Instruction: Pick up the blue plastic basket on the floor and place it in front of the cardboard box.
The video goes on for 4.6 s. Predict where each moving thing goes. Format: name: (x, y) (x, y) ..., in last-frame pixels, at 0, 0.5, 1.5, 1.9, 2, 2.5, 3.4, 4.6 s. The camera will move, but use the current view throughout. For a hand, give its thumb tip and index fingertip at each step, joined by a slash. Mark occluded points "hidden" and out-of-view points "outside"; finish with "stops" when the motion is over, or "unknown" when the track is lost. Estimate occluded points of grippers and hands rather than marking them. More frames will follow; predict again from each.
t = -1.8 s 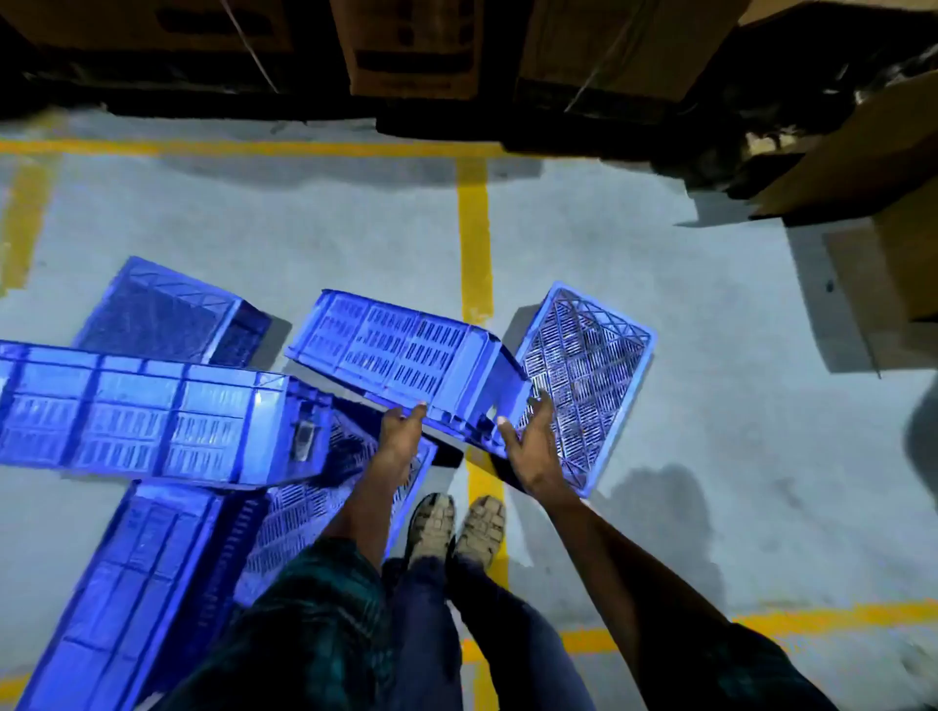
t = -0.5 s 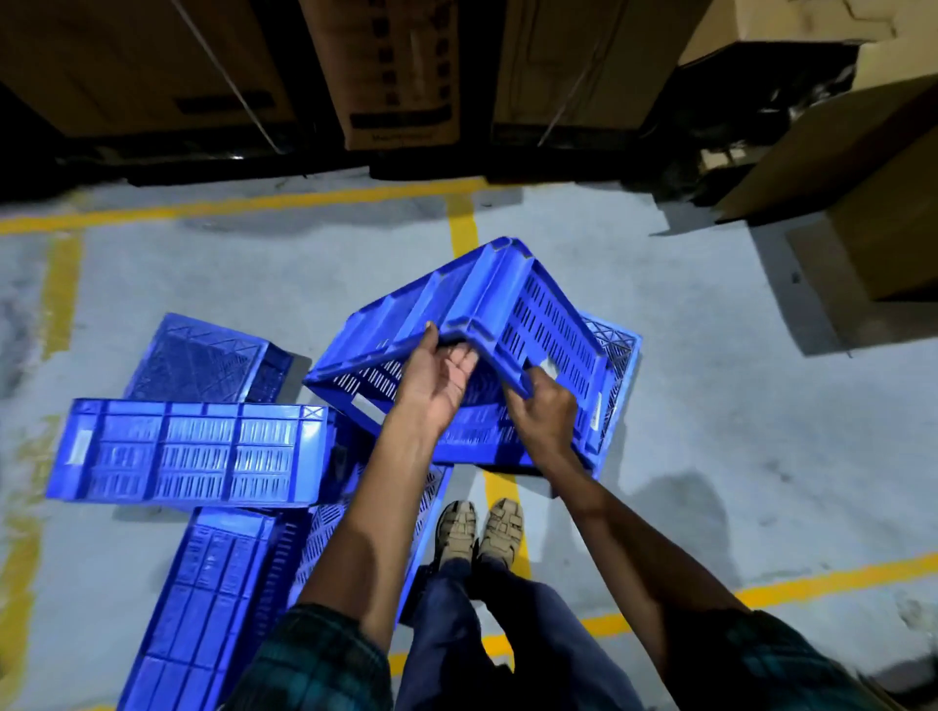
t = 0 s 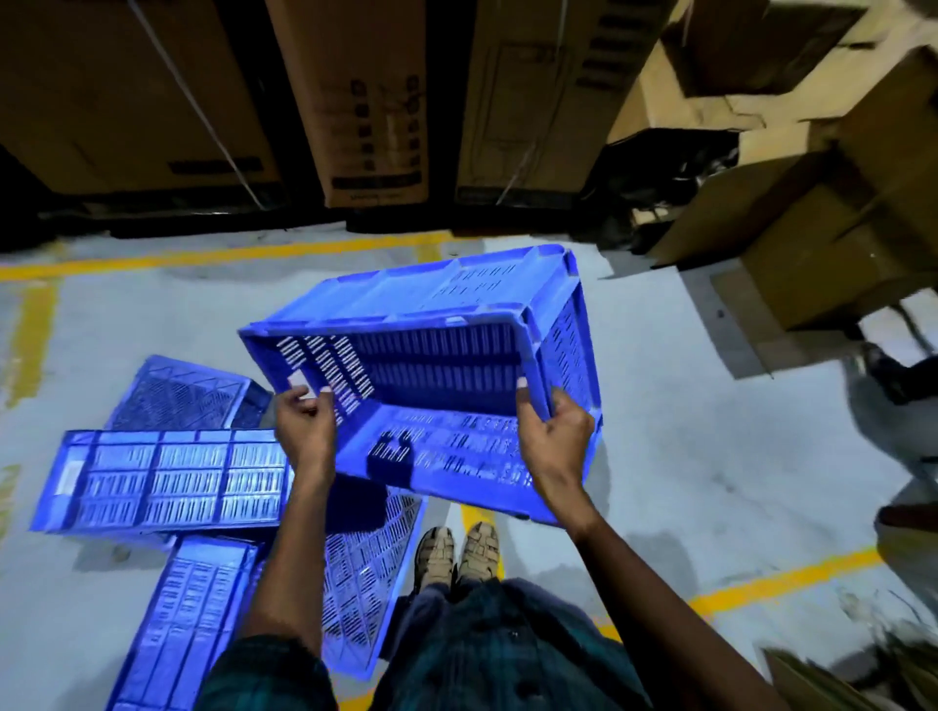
blue plastic basket with solid bottom: (432, 378) (394, 416) (475, 208) (428, 207) (403, 200) (335, 139) (363, 208) (364, 246)
left hand: (327, 394)/(312, 394) (247, 411)/(198, 440) (233, 164)/(219, 194) (227, 177)/(222, 204) (222, 175)/(219, 201) (184, 108)/(176, 123) (288, 202)/(276, 209) (310, 249)/(298, 248)
right hand: (525, 384)/(531, 416) (556, 406)/(566, 443) (672, 151)/(655, 174) (571, 145)/(572, 158) (533, 146)/(541, 152) (449, 117)/(451, 106) (427, 200)/(441, 201) (417, 239)/(428, 236)

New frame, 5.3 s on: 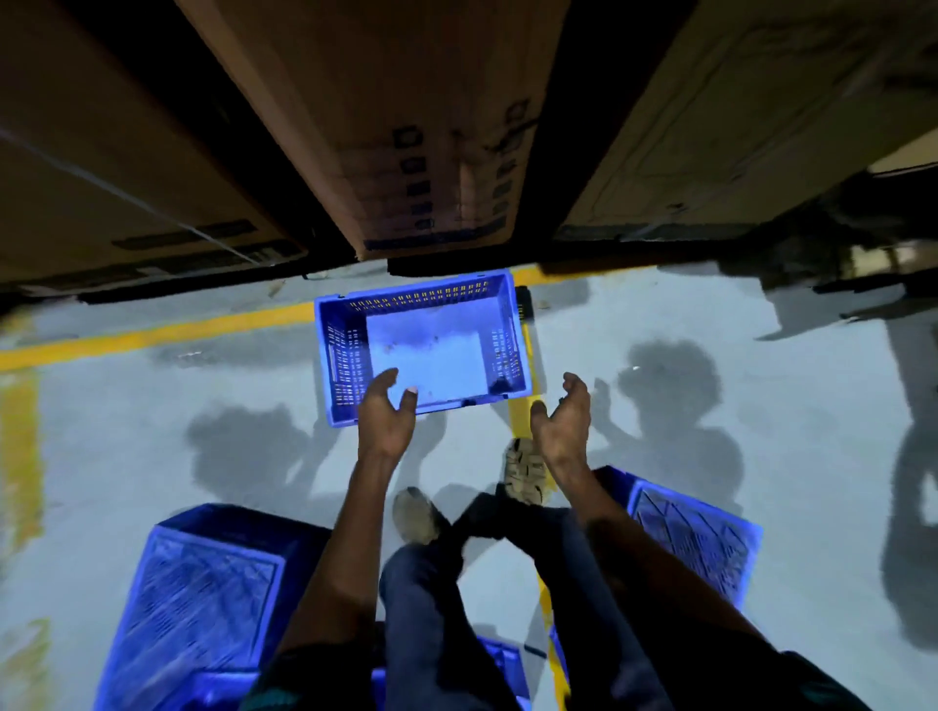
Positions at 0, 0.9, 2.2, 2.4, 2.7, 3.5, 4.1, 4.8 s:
blue plastic basket with lattice bottom: (686, 542) (686, 542) (641, 560) (655, 564) (669, 597) (667, 563) (685, 640) outside
left hand: (413, 395)/(399, 381) (709, 624)/(716, 605) (625, 639)/(629, 630) (651, 659)/(650, 647) outside (796, 654)/(784, 629) (854, 700)/(855, 672) outside
right hand: (541, 406)/(568, 381) outside (597, 690)/(586, 693) (613, 696)/(608, 708) outside outside/(729, 702) outside outside

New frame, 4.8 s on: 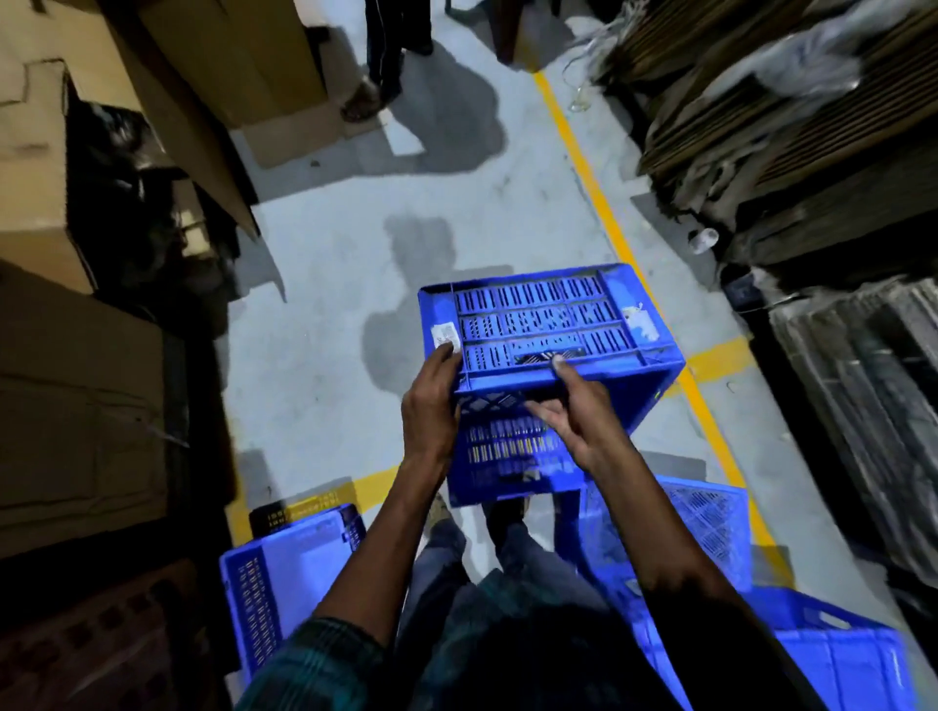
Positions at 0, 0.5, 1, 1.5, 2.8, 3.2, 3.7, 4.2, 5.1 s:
blue plastic basket with lattice bottom: (542, 374) (486, 400) (500, 398) (485, 412) (362, 579) outside outside (266, 660) (273, 670)
left hand: (451, 398)/(459, 354) (484, 342)/(494, 338) (439, 362)/(369, 304) (352, 383)/(283, 389) outside outside outside outside outside
right hand: (555, 360)/(542, 372) (517, 405)/(543, 388) (555, 382)/(578, 408) (650, 423)/(661, 473) (411, 420)/(420, 414) (288, 564)/(294, 552) (233, 571)/(236, 575) (230, 557)/(239, 552) (238, 556)/(249, 547)

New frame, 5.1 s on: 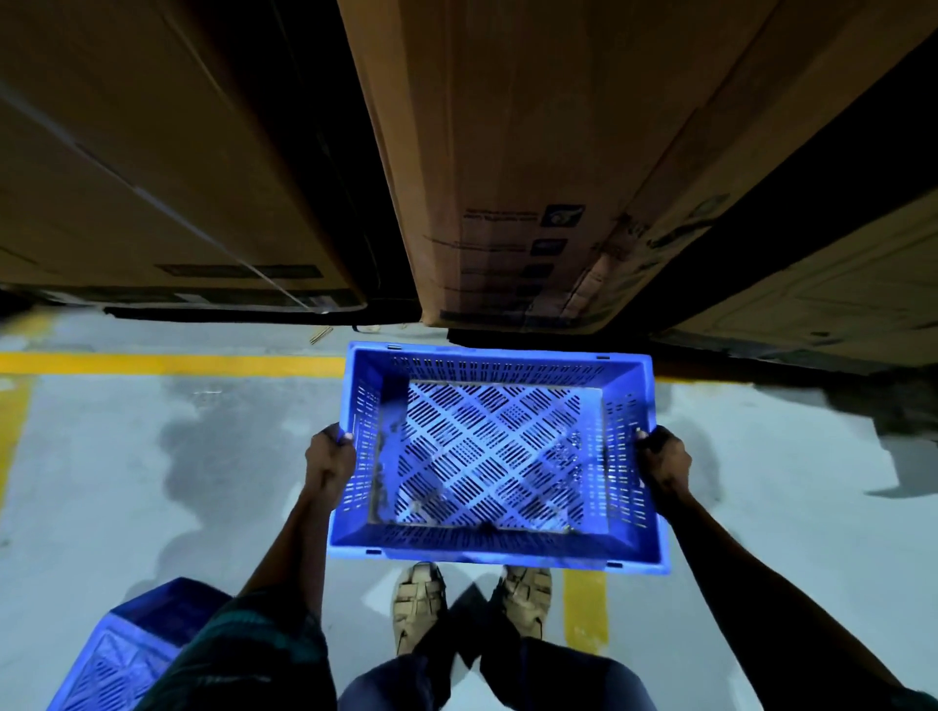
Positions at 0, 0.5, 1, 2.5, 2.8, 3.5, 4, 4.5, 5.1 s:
blue plastic basket with lattice bottom: (498, 457) (497, 454) (487, 456) (485, 440) (487, 446) (458, 456) stops
left hand: (344, 446)/(345, 449) (348, 450)/(354, 449) (336, 451)/(341, 450) (329, 473)/(323, 436) (344, 540)/(333, 498) outside outside outside outside
right hand: (641, 436)/(645, 450) (641, 437)/(645, 451) (631, 442)/(633, 454) (611, 516)/(653, 480) (579, 573)/(614, 524) outside outside outside outside

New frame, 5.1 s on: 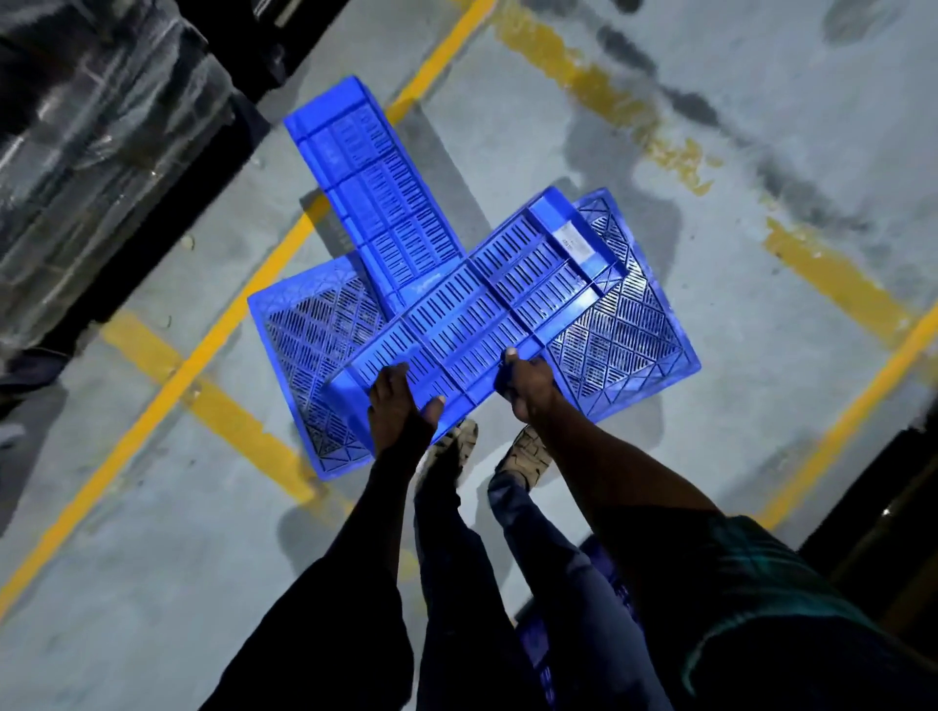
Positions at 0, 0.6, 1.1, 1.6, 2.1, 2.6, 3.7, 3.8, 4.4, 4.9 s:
blue plastic basket with white label: (476, 315) (536, 372) (705, 498) (773, 710) outside outside outside outside outside outside
left hand: (444, 403)/(407, 371) (394, 451)/(369, 381) (426, 424)/(425, 382) (707, 589)/(674, 566) outside outside outside outside outside outside
right hand: (506, 357)/(510, 361) (547, 416)/(575, 417) (754, 569)/(772, 586) outside outside outside outside outside outside outside

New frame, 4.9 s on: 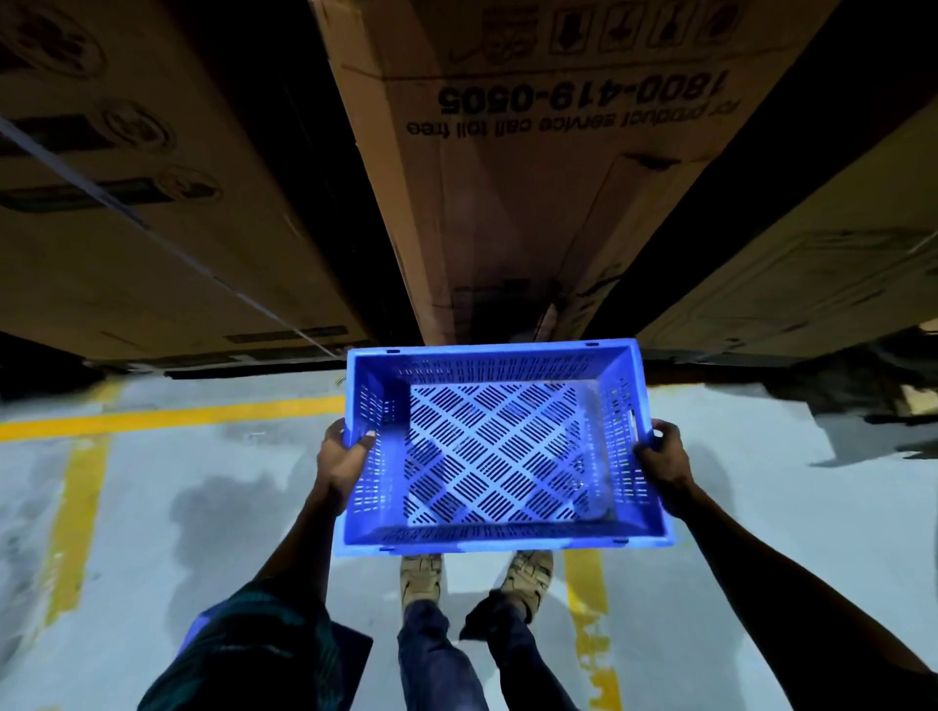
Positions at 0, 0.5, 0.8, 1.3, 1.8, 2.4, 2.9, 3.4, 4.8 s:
blue plastic basket with white label: (501, 447) (491, 445) (492, 448) (485, 444) (489, 433) (489, 414) stops
blue plastic basket with lattice bottom: (340, 660) (340, 660) (340, 660) (340, 660) (340, 660) (340, 660) (340, 660) (340, 660) outside
left hand: (374, 437)/(360, 428) (362, 438)/(348, 439) (366, 456)/(347, 449) (354, 467)/(347, 445) (384, 493)/(356, 463) outside outside outside outside
right hand: (641, 450)/(650, 432) (624, 456)/(632, 431) (605, 445)/(633, 425) (639, 491)/(648, 432) (564, 550)/(570, 513) outside/(436, 662) outside outside outside

